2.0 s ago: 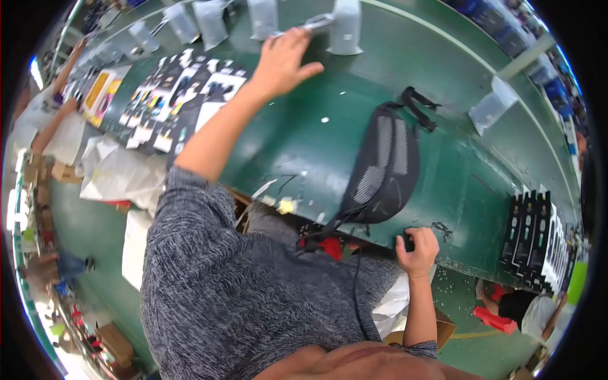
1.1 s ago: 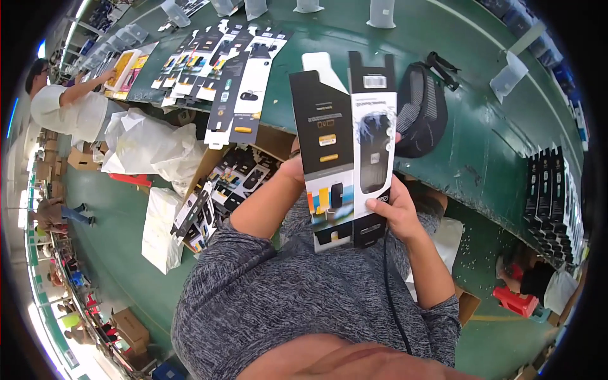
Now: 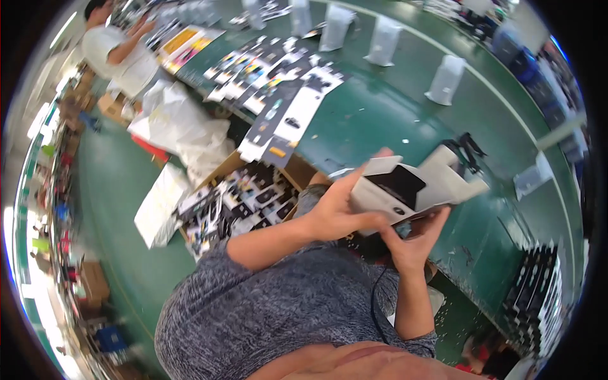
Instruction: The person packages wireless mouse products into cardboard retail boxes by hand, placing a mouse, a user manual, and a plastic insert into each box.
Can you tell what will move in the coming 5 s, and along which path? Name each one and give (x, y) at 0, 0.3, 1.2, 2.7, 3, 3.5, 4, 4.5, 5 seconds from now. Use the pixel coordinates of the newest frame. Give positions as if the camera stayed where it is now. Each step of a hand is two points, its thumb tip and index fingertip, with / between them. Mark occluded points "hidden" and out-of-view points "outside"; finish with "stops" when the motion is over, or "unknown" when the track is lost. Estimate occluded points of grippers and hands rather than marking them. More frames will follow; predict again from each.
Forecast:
black and white retail box: (404, 195) (381, 215) (407, 248) (389, 253) (415, 234) (519, 270) stops
black and white retail box: (290, 114) (290, 114) (290, 114) (290, 114) (290, 114) (290, 114) (295, 110) (291, 115) (332, 117)
left hand: (380, 218)/(382, 164) (386, 229)/(394, 169) (390, 291)/(419, 285) (377, 272)/(421, 218) (369, 282)/(413, 235) (330, 201)/(347, 176) (305, 135)/(287, 97) (285, 112)/(267, 78) (306, 109)/(308, 95)
right hand: (376, 231)/(432, 187) (384, 246)/(425, 174) (378, 271)/(395, 256) (390, 262)/(420, 223) (413, 277)/(434, 257) (506, 286)/(511, 293) (463, 278)/(481, 273) (434, 283)/(451, 276) (406, 275)/(424, 257)

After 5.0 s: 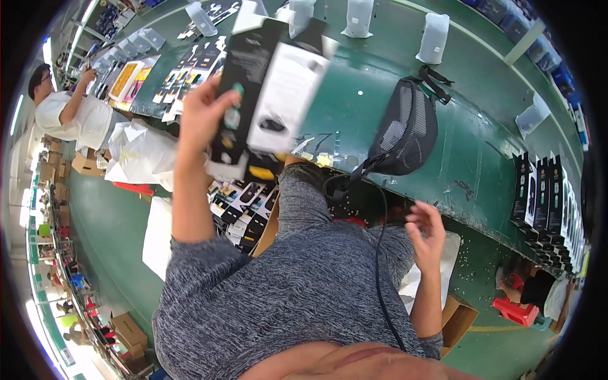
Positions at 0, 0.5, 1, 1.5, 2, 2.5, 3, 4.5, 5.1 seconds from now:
black and white retail box: (268, 95) (312, 140) (336, 142) (336, 167) (367, 188) (365, 222) (351, 216) (519, 180) (517, 181)
left hand: (239, 98)/(237, 84) (329, 230)/(330, 105) (332, 198)/(319, 146) (326, 167)/(301, 94) (371, 207)/(342, 86) (334, 288)/(329, 270) (345, 245)/(371, 178) (205, 194)/(220, 190) (246, 90)/(225, 78)
right hand: (404, 228)/(417, 203) (331, 215)/(338, 152) (363, 200)/(405, 120) (352, 197)/(392, 115) (379, 218)/(402, 160) (360, 264)/(419, 225) (366, 216)/(359, 173) (508, 198)/(523, 206) (407, 234)/(418, 222)

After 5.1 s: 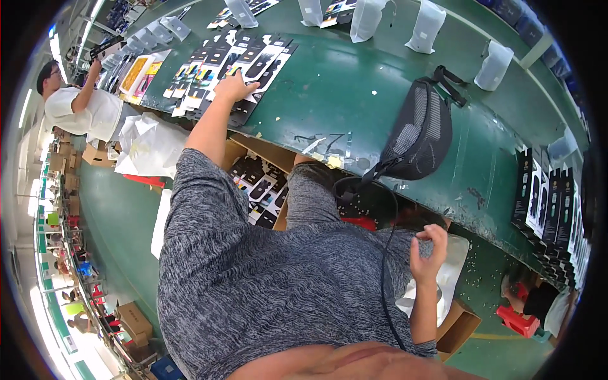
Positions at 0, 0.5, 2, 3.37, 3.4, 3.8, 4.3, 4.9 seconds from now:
black and white retail box: (251, 76) (299, 79) (349, 178) (368, 216) (364, 219) (329, 261) (348, 224) (360, 214)
left hand: (259, 86)/(237, 73) (251, 117)/(254, 106) (350, 194)/(329, 106) (341, 277)/(342, 235) (333, 285)/(335, 231) (331, 225)/(333, 166) (343, 253)/(365, 189) (350, 246)/(366, 184)
right hand: (416, 240)/(428, 229) (397, 232)/(421, 191) (361, 215)/(395, 120) (335, 268)/(356, 243) (336, 266)/(359, 245) (334, 297)/(358, 272) (345, 224)/(351, 182) (365, 252)/(370, 216)

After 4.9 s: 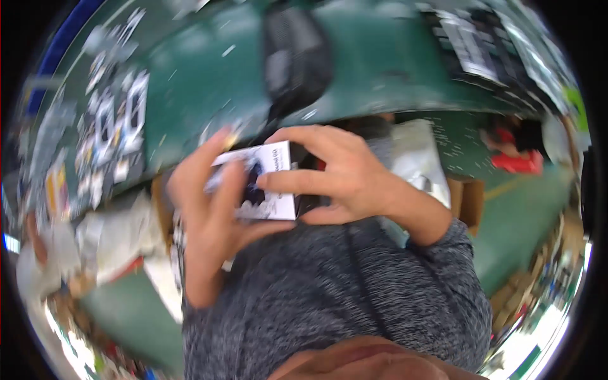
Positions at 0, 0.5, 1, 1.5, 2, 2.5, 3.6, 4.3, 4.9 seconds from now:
black and white retail box: (261, 182) (438, 37) (429, 33) (443, 45) stops
black and white retail box: outside outside outside outside outside outside (285, 128) (249, 199) (276, 169)
left hand: (284, 215)/(237, 151) (280, 194)/(262, 160) (290, 177)/(287, 145) (454, 315)/(493, 312) (464, 370)/(468, 358) outside (227, 296)/(200, 223) (292, 291)/(232, 188) (289, 230)/(222, 182)
right hand: (305, 209)/(270, 177) (444, 73)/(460, 65) (428, 51)/(440, 32) (437, 67)/(448, 42) (420, 90)/(418, 70) (398, 93)/(401, 85) (311, 180)/(305, 140) (293, 265)/(246, 272) (276, 223)/(307, 136)

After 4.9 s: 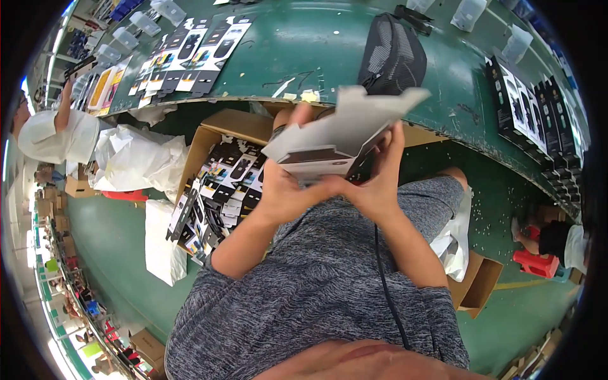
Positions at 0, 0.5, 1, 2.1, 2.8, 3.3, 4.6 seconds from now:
black and white retail box: (337, 147) (339, 137) (365, 137) (360, 157) (370, 160) (356, 167) (355, 172)
left hand: (339, 187)/(298, 108) (347, 174)/(325, 94) (347, 184)/(339, 102) (325, 239)/(329, 189) (341, 205)/(361, 184) (343, 211)/(368, 148) (349, 213)/(367, 148)
right hand: (324, 182)/(389, 112) (352, 169)/(351, 117) (363, 168)/(390, 105) (367, 215)/(359, 193) (360, 156)/(380, 110) (374, 157)/(350, 131) (381, 153)/(349, 128)

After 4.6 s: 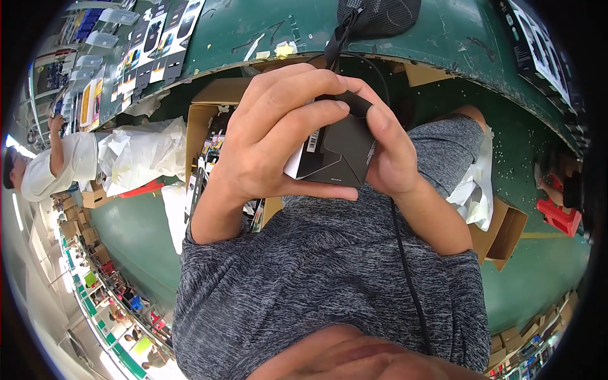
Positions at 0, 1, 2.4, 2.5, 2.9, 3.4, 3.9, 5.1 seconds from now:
black and white retail box: (333, 142) (326, 144) (313, 90) (365, 123) (409, 182) (409, 120) (486, 23) hidden
left hand: (343, 185)/(346, 106) (344, 183)/(364, 94) (172, 66)/(220, 29) (226, 67)/(266, 23) (316, 218)/(348, 76) (341, 109)/outside (486, 61)/(467, 19) outside
right hand: (369, 108)/(325, 81) (334, 127)/(324, 86) (390, 181)/(378, 161) (401, 184)/(390, 163) (403, 158)/(396, 131) (418, 175)/(409, 156) (414, 171)/(423, 153) (412, 115)/(415, 106)

